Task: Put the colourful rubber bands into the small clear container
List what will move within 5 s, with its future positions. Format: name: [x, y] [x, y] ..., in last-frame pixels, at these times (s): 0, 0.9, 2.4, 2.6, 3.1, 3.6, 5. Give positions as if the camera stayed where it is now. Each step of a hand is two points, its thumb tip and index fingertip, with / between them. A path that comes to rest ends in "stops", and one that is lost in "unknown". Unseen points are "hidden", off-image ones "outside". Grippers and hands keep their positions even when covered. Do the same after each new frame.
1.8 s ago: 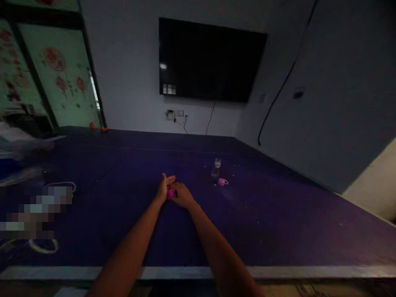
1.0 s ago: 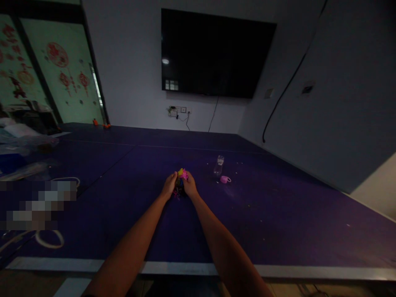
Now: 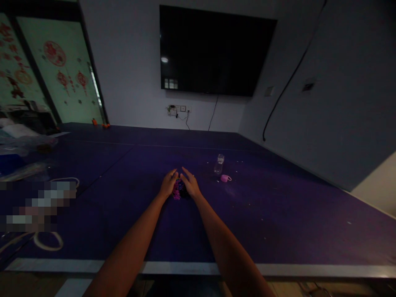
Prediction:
left hand: [176, 172]/[177, 170] [183, 180]/[181, 178] [168, 169]/[174, 171] [167, 168]/[173, 169] [167, 168]/[173, 170] [169, 168]/[174, 168] [177, 176]/[174, 175]

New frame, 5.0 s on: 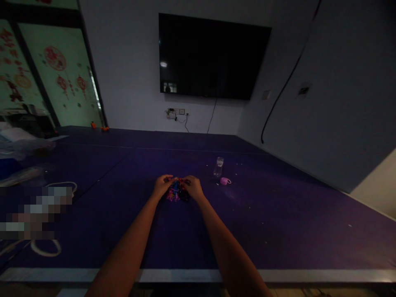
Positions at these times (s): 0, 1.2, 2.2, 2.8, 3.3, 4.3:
left hand: [176, 179]/[173, 178] [177, 185]/[176, 179] [170, 176]/[170, 177] [176, 177]/[176, 189] unknown
right hand: [181, 184]/[178, 182] [182, 185]/[176, 180] [178, 187]/[172, 181] [187, 177]/[185, 178] [181, 186]/[186, 197] [184, 178]/[182, 190]

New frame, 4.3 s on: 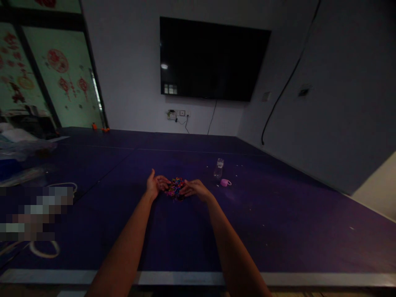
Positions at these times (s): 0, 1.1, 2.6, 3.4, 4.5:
small clear container: [218, 169] [220, 168] [165, 171] [163, 174] [168, 173]
right hand: [184, 180]/[183, 191] [217, 171]/[229, 168] [163, 177]/[162, 171] [179, 185]/[175, 185] unknown

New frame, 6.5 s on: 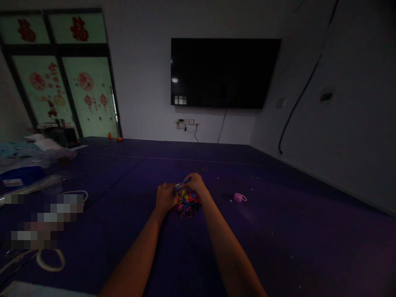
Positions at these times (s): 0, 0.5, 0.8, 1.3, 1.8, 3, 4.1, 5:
small clear container: [178, 188] [178, 187] [178, 187] [178, 186] [178, 185] [170, 181] [166, 180] [173, 183]
left hand: [175, 195]/[177, 185] [174, 194]/[176, 186] [174, 195]/[175, 186] [174, 194]/[175, 186] [175, 193]/[175, 185] [175, 185]/[169, 182] [172, 183]/[166, 184] [173, 188]/[170, 182]
right hand: [184, 186]/[183, 183] [184, 182]/[183, 182] [186, 181]/[184, 182] [186, 178]/[182, 177] [185, 176]/[181, 172] [180, 174]/[176, 171] [180, 203]/[173, 198] [187, 185]/[182, 184]

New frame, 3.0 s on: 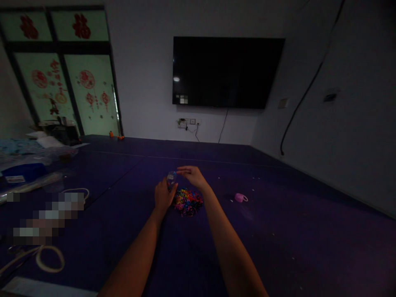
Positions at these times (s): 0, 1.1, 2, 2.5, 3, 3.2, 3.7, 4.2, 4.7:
small clear container: [171, 180] [167, 179] [173, 182] [176, 186] stops
right hand: [182, 174]/[177, 170] [181, 203]/[174, 197] [187, 185]/[183, 184] [186, 183]/[182, 181] [185, 184]/[184, 182] [185, 184]/[183, 181] [184, 182]/[182, 176] stops

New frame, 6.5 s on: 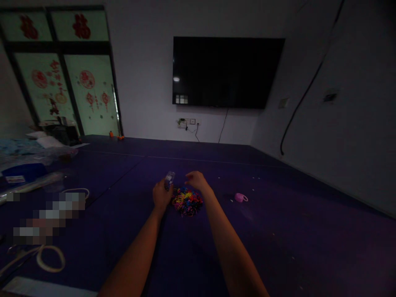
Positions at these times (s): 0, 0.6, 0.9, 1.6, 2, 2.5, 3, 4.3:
small clear container: [169, 180] [168, 180] [168, 180] [174, 183] [177, 185] stops
left hand: [171, 185]/[167, 180] [171, 184]/[166, 181] [171, 185]/[167, 181] [175, 188]/[172, 180] [176, 191]/[175, 181] stops
right hand: [186, 185]/[184, 178] [191, 206]/[185, 196] [191, 204]/[187, 199] [191, 191]/[185, 190] [190, 181]/[185, 179] [187, 182]/[182, 180] [184, 181]/[183, 178] [183, 176]/[182, 174]

